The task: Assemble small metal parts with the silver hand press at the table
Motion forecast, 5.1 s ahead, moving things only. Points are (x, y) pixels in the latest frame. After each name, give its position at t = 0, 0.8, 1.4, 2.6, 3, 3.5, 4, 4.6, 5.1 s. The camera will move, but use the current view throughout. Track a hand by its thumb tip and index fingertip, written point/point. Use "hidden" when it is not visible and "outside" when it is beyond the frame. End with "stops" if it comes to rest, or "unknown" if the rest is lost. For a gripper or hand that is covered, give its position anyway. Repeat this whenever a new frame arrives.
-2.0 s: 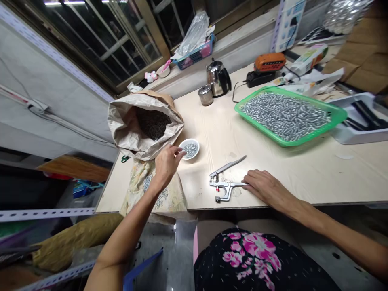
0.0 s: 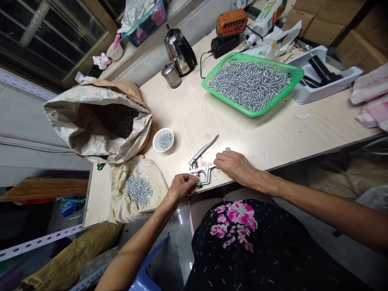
silver hand press pliers: (204, 169) (204, 169) (205, 170) (209, 166) (215, 164) (216, 165) (203, 173) (200, 167) (201, 168)
left hand: (201, 178)/(197, 182) (205, 180)/(199, 184) (206, 180)/(199, 185) (211, 174)/(208, 157) (215, 171)/(215, 157) (216, 172)/(215, 161) (194, 181)/(190, 187) (192, 176)/(193, 179) (138, 148)/(143, 146)
right hand: (218, 163)/(220, 169) (218, 164)/(220, 169) (202, 146)/(203, 150) (215, 170)/(211, 158) (221, 165)/(219, 160) (221, 169)/(218, 162) (218, 174)/(220, 173) (215, 165)/(217, 168) (216, 165)/(218, 168)

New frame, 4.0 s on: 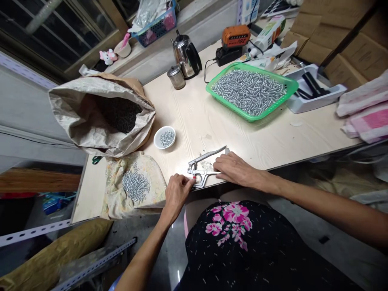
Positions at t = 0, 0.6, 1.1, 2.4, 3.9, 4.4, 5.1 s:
left hand: (193, 178)/(189, 184) (191, 174)/(191, 177) (142, 142)/(146, 141) (188, 174)/(190, 174) (193, 174)/(192, 176) (199, 177)/(194, 182) (201, 178)/(196, 184)
right hand: (216, 173)/(218, 172) (214, 164)/(216, 167) stops

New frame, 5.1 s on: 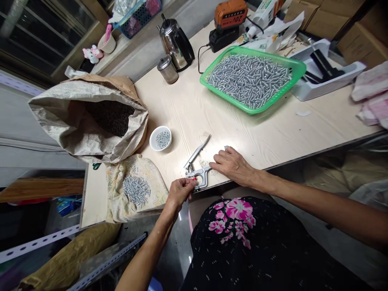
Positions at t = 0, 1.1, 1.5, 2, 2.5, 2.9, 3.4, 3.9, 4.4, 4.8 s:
silver hand press pliers: (200, 171) (202, 167) (208, 164) (210, 167) (197, 171) (197, 166) (198, 154) (207, 159) (202, 168) (202, 168)
left hand: (201, 180)/(196, 186) (202, 176)/(196, 165) (208, 173)/(207, 157) (210, 173)/(208, 171) (179, 167)/(177, 160) (177, 172)/(180, 175) (185, 170)/(188, 169) (164, 149)/(166, 148) (133, 177)/(138, 178) (142, 181)/(142, 184)
right hand: (214, 164)/(216, 167) (212, 169)/(209, 157) (214, 170)/(210, 158) (216, 169)/(214, 171) (212, 173)/(210, 169) (210, 165)/(211, 167) (214, 156)/(215, 156) (222, 160)/(222, 160) (216, 170)/(217, 169) (214, 172)/(215, 168)

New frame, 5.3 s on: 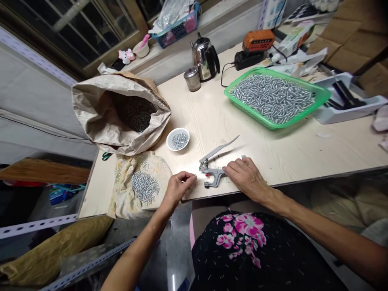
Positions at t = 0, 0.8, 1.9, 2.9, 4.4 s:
silver hand press pliers: (215, 171) (215, 172) (214, 174) (224, 172) (219, 173)
small metal pin: (196, 177) (207, 180) (207, 183) hidden hidden
left hand: (195, 177)/(194, 179) (209, 180)/(205, 184) (212, 184)/(207, 187) (225, 176)/(224, 176) (158, 145)/(159, 146)
right hand: (228, 171)/(226, 174) (228, 170)/(227, 174) (225, 176)/(219, 155) (229, 171)/(228, 174) (232, 174)/(230, 174)

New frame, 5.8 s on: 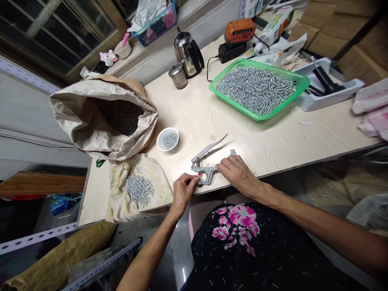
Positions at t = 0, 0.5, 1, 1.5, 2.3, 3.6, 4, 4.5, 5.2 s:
silver hand press pliers: (207, 169) (206, 171) (207, 172) (206, 172) (206, 170) (210, 173) (200, 174) (203, 165) (219, 151)
left hand: (198, 177)/(199, 179) (204, 180)/(199, 186) (206, 182)/(200, 188) (205, 182)/(200, 188) (206, 178)/(202, 171) (212, 182)/(208, 162) (237, 198)/(229, 174) (181, 175)/(184, 172) (201, 169)/(202, 170)
right hand: (221, 170)/(218, 172) (222, 169)/(220, 173) (210, 150)/(207, 152) (206, 146)/(207, 150) (215, 170)/(204, 156) (221, 163)/(215, 149) (210, 149)/(213, 150) (218, 143)/(220, 146) (236, 132)/(235, 134)

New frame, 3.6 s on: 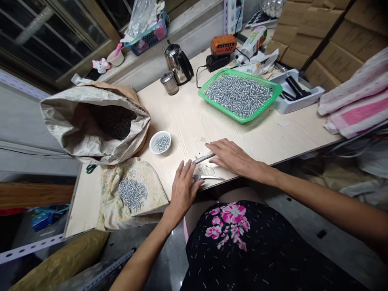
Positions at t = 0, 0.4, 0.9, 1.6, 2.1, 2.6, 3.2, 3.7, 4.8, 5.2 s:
silver hand press pliers: (201, 173) (192, 175) (195, 166) (209, 153) (203, 165) (202, 168) (199, 170) (200, 170) (199, 174) (204, 166)
left hand: (203, 181)/(199, 163) (226, 196)/(218, 174) (174, 176)/(176, 173) (193, 170)/(194, 171) (132, 157)/(135, 158) (130, 179)/(133, 183) (191, 175)/(191, 178) (193, 178)/(191, 183) (197, 181)/(194, 172) (206, 173)/(203, 156)
right hand: (211, 163)/(205, 150) (201, 151)/(204, 152) (208, 144)/(210, 147) (224, 134)/(224, 136) (215, 145)/(216, 146) (211, 148)/(213, 148) (209, 146)/(212, 149) (209, 146)/(211, 150) (213, 175)/(212, 168) (210, 171)/(206, 161)

